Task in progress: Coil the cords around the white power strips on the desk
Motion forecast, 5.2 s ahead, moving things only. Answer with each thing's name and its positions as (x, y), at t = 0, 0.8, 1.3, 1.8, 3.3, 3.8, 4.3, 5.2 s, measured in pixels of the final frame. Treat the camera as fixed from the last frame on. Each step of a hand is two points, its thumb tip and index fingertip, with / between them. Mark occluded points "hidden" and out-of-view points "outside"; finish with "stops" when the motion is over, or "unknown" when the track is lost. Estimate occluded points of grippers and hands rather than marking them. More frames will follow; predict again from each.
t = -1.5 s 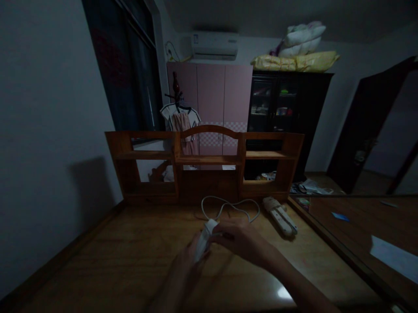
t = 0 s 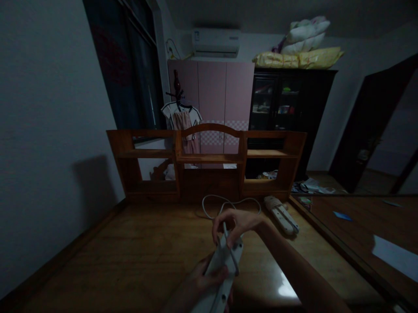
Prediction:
white power strip with cord: (219, 278) (221, 284) (218, 279) (223, 282) (178, 257) (171, 247) (211, 256) (190, 247)
left hand: (227, 264)/(230, 257) (232, 275)/(228, 262) (224, 259)/(227, 258) (231, 260)/(234, 262) (193, 237)/(194, 234) (185, 219)/(186, 228) unknown
right hand: (231, 252)/(217, 241) (214, 247)/(216, 242) (229, 212)/(235, 217) (230, 224)/(233, 225) (226, 219)/(229, 229) (229, 219)/(232, 231) (219, 249)/(222, 244) (217, 229)/(220, 231)

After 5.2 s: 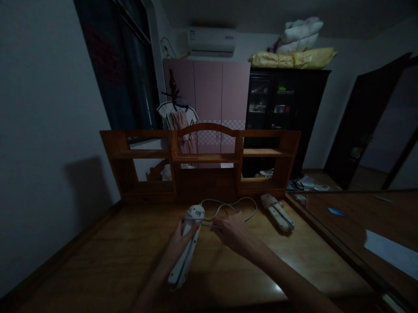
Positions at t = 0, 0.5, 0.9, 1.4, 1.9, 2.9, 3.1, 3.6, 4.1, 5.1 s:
white power strip with cord: (186, 246) (202, 280) (212, 271) (196, 260) (192, 256) (193, 254) (194, 250) (175, 242) (203, 246) (184, 239)
left hand: (198, 223)/(194, 219) (221, 261)/(223, 252) (227, 276)/(222, 253) (212, 245)/(200, 227) (206, 236)/(204, 238) (204, 246)/(202, 232) (204, 242)/(196, 224) (183, 233)/(175, 220) (199, 261)/(204, 233) (196, 238)/(180, 225)
right hand: (213, 228)/(217, 230) (214, 247)/(213, 240) (210, 233)/(211, 236) (215, 235)/(213, 239) (212, 233)/(212, 237) (215, 227)/(210, 221) (213, 226)/(211, 220) (211, 223)/(216, 224) (209, 244)/(212, 237) (210, 221)/(207, 229)

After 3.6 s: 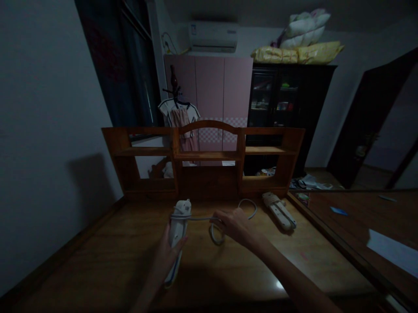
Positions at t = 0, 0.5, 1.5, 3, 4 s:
white power strip with cord: (176, 239) (204, 243) (186, 236) (182, 251) (187, 268)
left hand: (185, 230)/(176, 217) (200, 257)/(206, 230) (198, 235)/(182, 222) (186, 243)/(183, 236) unknown
right hand: (213, 221)/(217, 221) (211, 241)/(213, 234) (211, 218)/(208, 226) (191, 260)/(197, 250) (188, 231)/(182, 225)

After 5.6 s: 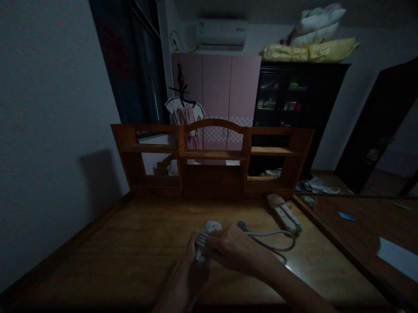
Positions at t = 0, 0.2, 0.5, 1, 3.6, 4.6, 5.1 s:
white power strip with cord: (202, 254) (212, 273) (225, 278) (199, 257) (216, 249) (200, 247) (204, 248)
right hand: (206, 253)/(212, 253) (210, 262)/(212, 255) (221, 271)/(216, 250) (214, 234)/(217, 242) (227, 235)/(229, 238) (213, 240)/(218, 217) (219, 241)/(220, 216)

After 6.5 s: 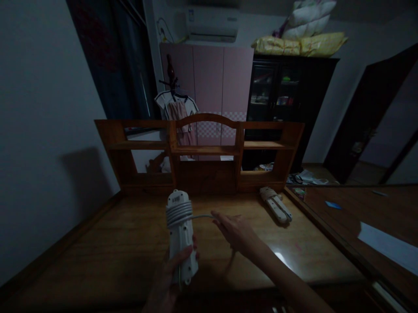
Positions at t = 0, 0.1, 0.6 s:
white power strip with cord: (182, 237) (173, 234) (143, 236)
left hand: (192, 247)/(192, 238) (185, 244)/(184, 235) (163, 243)/(157, 231)
right hand: (216, 224)/(212, 215) (218, 226)/(212, 217) (225, 223)/(220, 219)

